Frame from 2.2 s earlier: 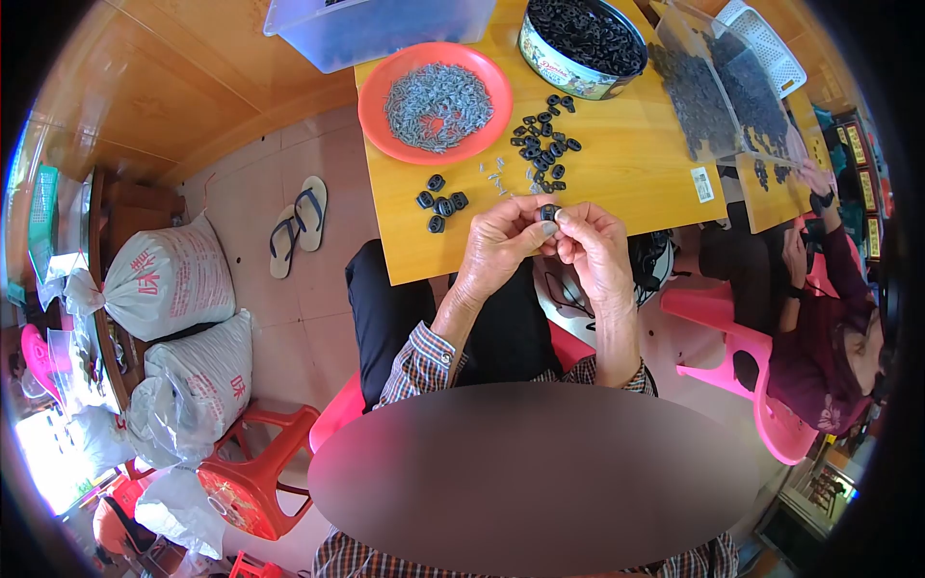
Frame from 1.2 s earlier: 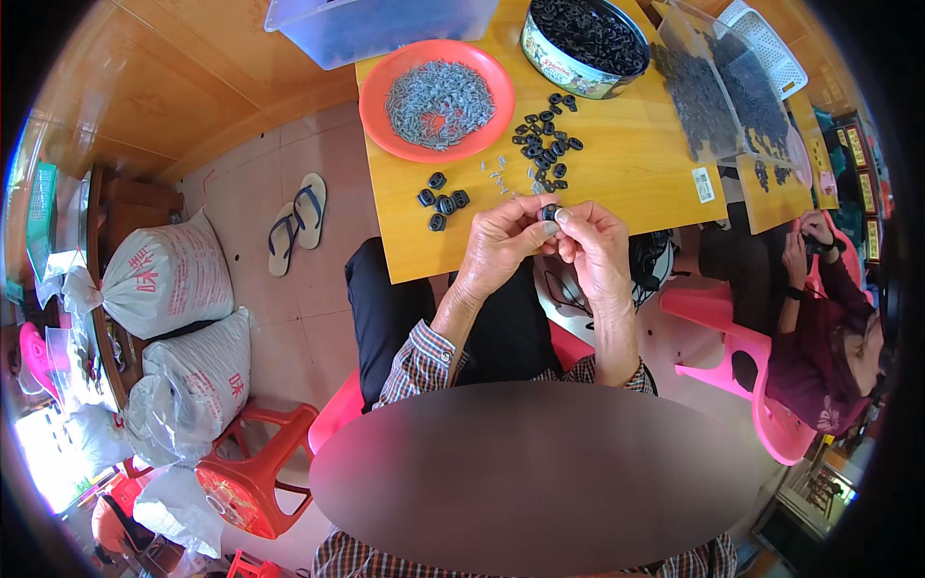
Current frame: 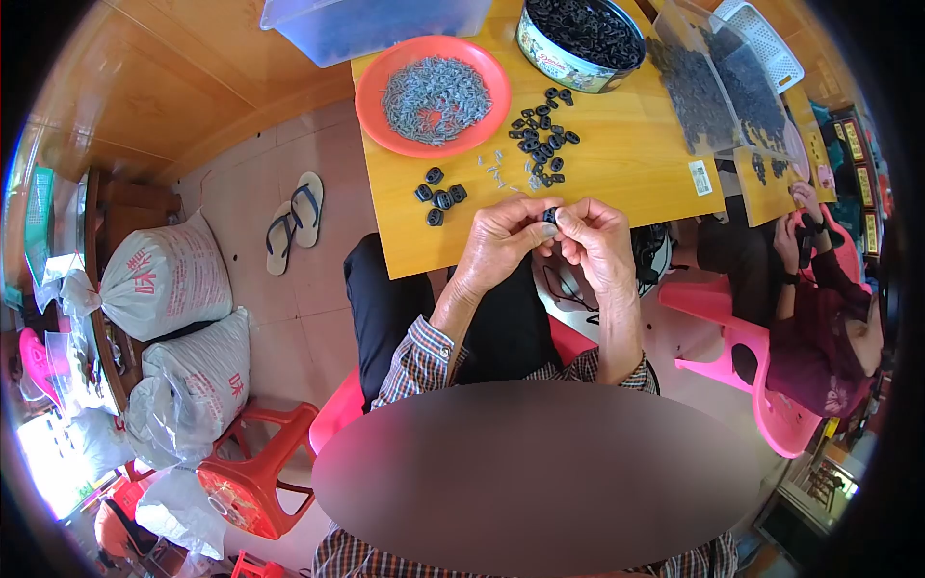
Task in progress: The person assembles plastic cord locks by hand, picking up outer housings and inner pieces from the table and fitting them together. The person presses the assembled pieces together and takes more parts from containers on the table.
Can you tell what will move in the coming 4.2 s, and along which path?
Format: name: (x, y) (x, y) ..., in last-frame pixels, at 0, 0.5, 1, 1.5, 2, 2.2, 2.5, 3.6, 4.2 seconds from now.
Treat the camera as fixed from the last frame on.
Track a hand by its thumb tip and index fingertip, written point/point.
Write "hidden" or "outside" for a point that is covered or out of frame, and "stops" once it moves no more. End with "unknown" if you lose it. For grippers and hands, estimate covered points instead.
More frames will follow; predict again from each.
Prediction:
black plastic cord lock: (551, 215) (519, 237) (470, 269) (469, 278) (477, 292) (475, 297) (473, 304) (494, 290) hidden
left hand: (550, 228)/(557, 204) (519, 255)/(523, 223) (477, 284)/(478, 253) (473, 293)/(476, 256) (479, 306)/(481, 276) (477, 311)/(479, 281) (475, 317)/(480, 288) (489, 304)/(497, 281) (419, 236)/(419, 223)
right hand: (562, 211)/(562, 222) (529, 239)/(527, 240) (483, 275)/(489, 281) (482, 294)/(484, 273) (489, 306)/(496, 292) (488, 313)/(496, 303) (487, 317)/(499, 301) (508, 297)/(508, 289) (541, 231)/(543, 225)

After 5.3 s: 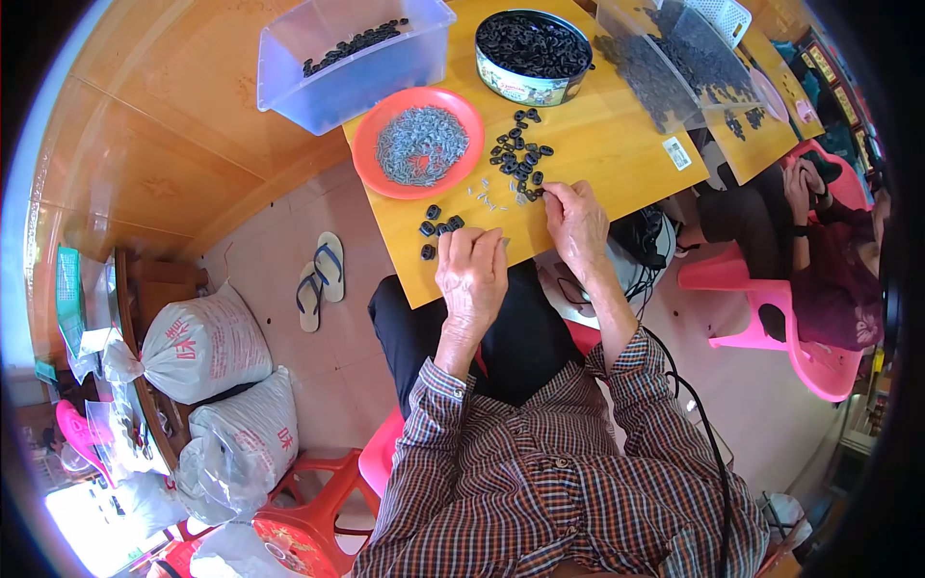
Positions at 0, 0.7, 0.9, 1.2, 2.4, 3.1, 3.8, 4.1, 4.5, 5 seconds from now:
black cord lock inner piece: (541, 192) (547, 198) (546, 198) (548, 199) (542, 201) (522, 214) stops
left hand: (495, 242)/(495, 233) (517, 212)/(517, 204) (508, 212)/(510, 203) (514, 212)/(515, 202) (520, 215)/(518, 211) (508, 224)/(502, 209) (506, 223)/(500, 210) (508, 224)/(502, 210) (511, 228)/(505, 216) (511, 226)/(508, 214)
right hand: (550, 198)/(551, 187) (555, 202)/(556, 196) (556, 203)/(557, 194) (557, 204)/(557, 196) (550, 205)/(548, 210) (530, 215)/(530, 220) (528, 218)/(527, 220) (527, 220)/(528, 221) (528, 226)/(529, 226) (529, 221)/(524, 220)

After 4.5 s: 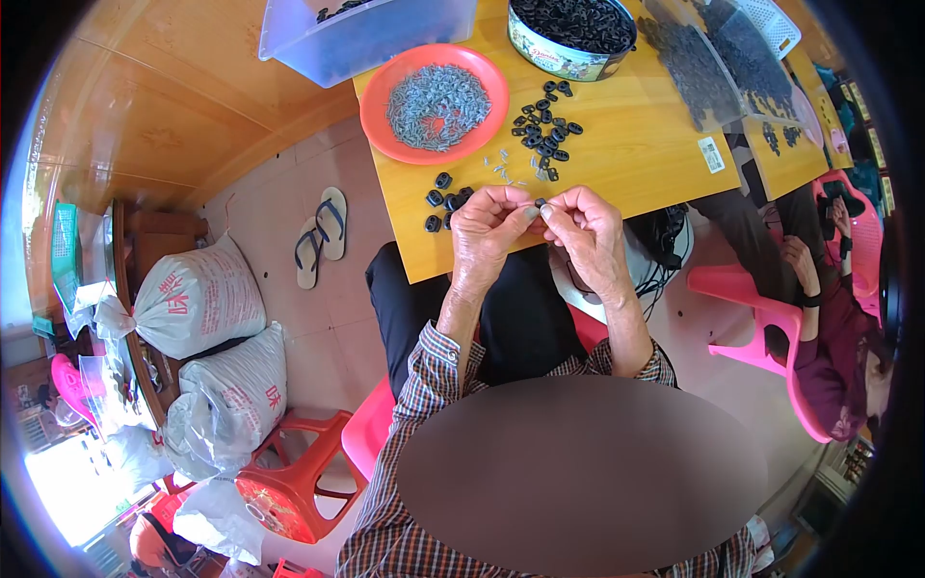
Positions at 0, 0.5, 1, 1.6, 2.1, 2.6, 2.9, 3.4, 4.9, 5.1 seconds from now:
left hand: (528, 209)/(524, 195) (529, 207)/(527, 194) (530, 209)/(529, 193) (531, 210)/(531, 198) (534, 206)/(536, 201) (537, 206)/(539, 205) (535, 205)/(540, 203) (530, 199)/(538, 200) (528, 200)/(536, 193) (527, 200)/(533, 192)

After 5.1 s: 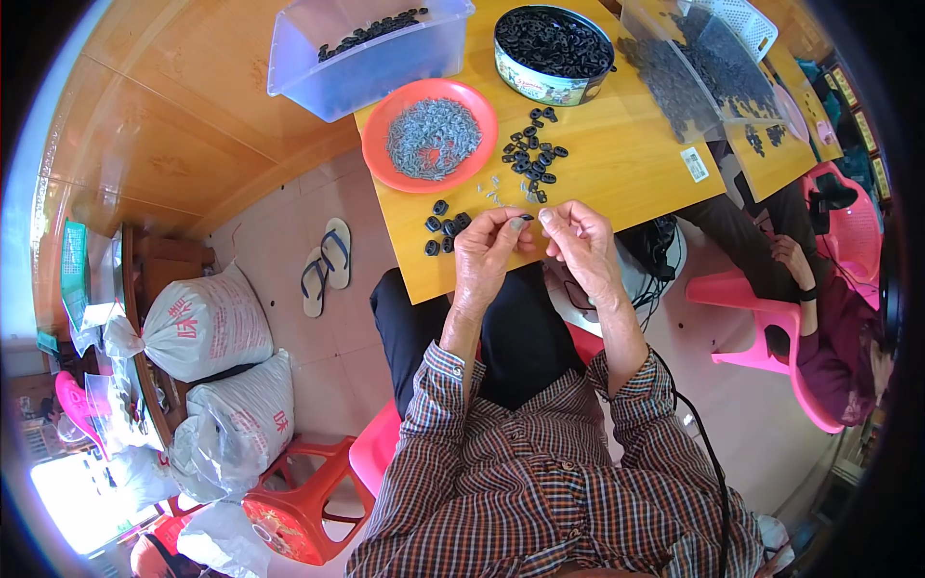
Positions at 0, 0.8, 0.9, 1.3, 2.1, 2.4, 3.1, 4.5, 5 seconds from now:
black cord lock inner piece: (526, 217) (534, 223) (532, 224) (531, 227) (575, 201) (583, 197) (564, 204) (536, 215) (529, 221)
black cord lock outer housing: hidden hidden hidden hidden hidden hidden (527, 201) (512, 220) (521, 228)
left hand: (517, 221)/(523, 213) (521, 226)/(523, 214) (519, 225)/(522, 212) (519, 225)/(521, 213) (540, 205)/(542, 193) (553, 185)/(551, 178) (520, 208)/(526, 189) (514, 234)/(511, 207) (518, 235)/(512, 206)
right hand: (545, 216)/(543, 223) (540, 227)/(541, 235) (538, 227)/(538, 235) (536, 225)/(537, 234) (576, 203)/(574, 214) (587, 198)/(585, 207) (570, 202)/(570, 219) (543, 217)/(542, 224) (538, 224)/(532, 220)

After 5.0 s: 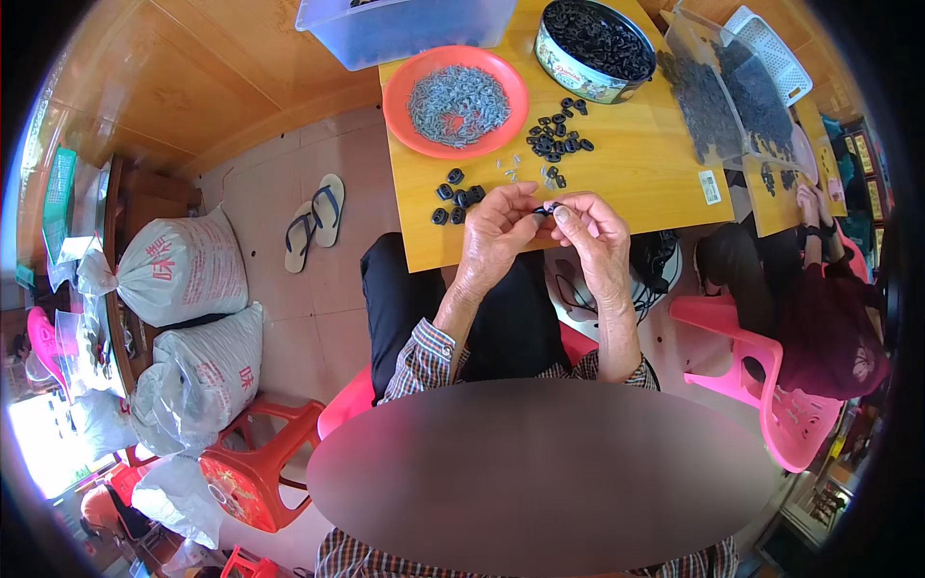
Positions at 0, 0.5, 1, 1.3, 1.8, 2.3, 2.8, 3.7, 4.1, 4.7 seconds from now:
left hand: (535, 218)/(533, 188) (532, 212)/(533, 197) (530, 210)/(531, 188) (530, 212)/(529, 184) (531, 215)/(533, 188) (533, 216)/(537, 192) (536, 220)/(542, 196) (537, 223)/(546, 202) (538, 225)/(547, 206) (540, 229)/(549, 213)
right hand: (561, 211)/(555, 206) (562, 211)/(556, 206) (558, 213)/(554, 203) (561, 209)/(559, 213) (556, 211)/(556, 220) (556, 213)/(557, 221) (556, 213)/(559, 224) (558, 215)/(557, 221) (559, 217)/(557, 226) (555, 219)/(557, 230)

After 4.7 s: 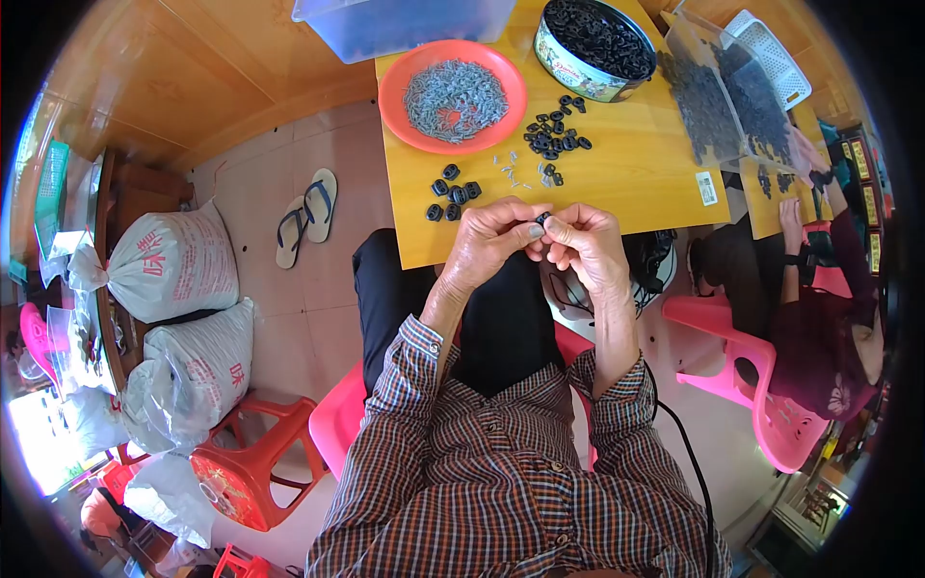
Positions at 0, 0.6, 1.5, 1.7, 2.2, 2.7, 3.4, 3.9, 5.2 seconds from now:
black cord lock outer housing: (543, 220) (539, 211) (539, 211) (539, 211) (537, 210) (541, 209) (540, 209) (540, 212) (532, 202)
left hand: (537, 227)/(547, 211) (534, 222)/(540, 196) (532, 223)/(538, 198) (532, 222)/(539, 197) (530, 221)/(538, 196) (528, 216)/(535, 203) (529, 221)/(536, 198) (529, 220)/(538, 201) (524, 213)/(528, 194)
right hand: (552, 217)/(554, 228) (562, 211)/(552, 221) (549, 220)/(547, 207) (549, 220)/(549, 209) (548, 222)/(548, 211) (551, 219)/(552, 207) (549, 220)/(548, 204) stops

